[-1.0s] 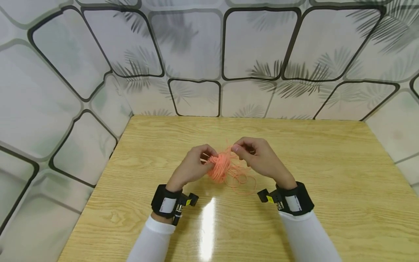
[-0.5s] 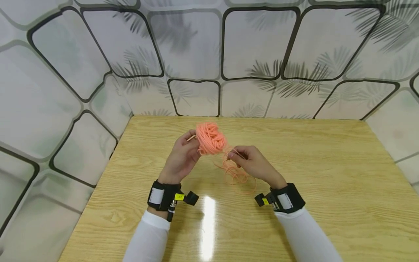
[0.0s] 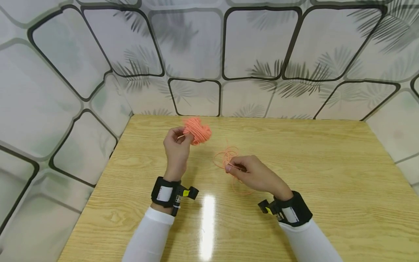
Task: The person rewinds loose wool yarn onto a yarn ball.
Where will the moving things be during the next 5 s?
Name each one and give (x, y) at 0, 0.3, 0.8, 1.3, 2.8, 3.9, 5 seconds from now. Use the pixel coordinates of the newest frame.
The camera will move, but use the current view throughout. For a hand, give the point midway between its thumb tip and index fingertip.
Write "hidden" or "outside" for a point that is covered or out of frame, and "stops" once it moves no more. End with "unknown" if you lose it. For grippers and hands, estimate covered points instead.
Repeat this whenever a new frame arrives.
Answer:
coral pink yarn ball: (196, 131) (221, 167) (216, 144) (222, 168) (226, 147) (215, 143) (217, 153)
left hand: (193, 132) (216, 158) (207, 141) (217, 162) (217, 144) (210, 142) (213, 149)
right hand: (228, 171) (233, 151) (228, 160) (229, 155) (227, 164) (227, 170) (230, 162)

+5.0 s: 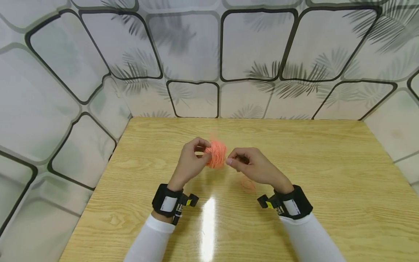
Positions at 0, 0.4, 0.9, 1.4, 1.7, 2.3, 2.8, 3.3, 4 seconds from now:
coral pink yarn ball: (216, 154) (225, 168) (216, 151) (228, 166) (219, 146) (227, 162) (225, 166) (225, 155) (223, 144)
left hand: (211, 150) (217, 159) (211, 149) (220, 159) (211, 143) (218, 155) (219, 159) (215, 150) (214, 142)
right hand: (229, 163) (230, 158) (226, 167) (231, 158) (225, 169) (229, 158) (230, 157) (226, 154) (229, 160)

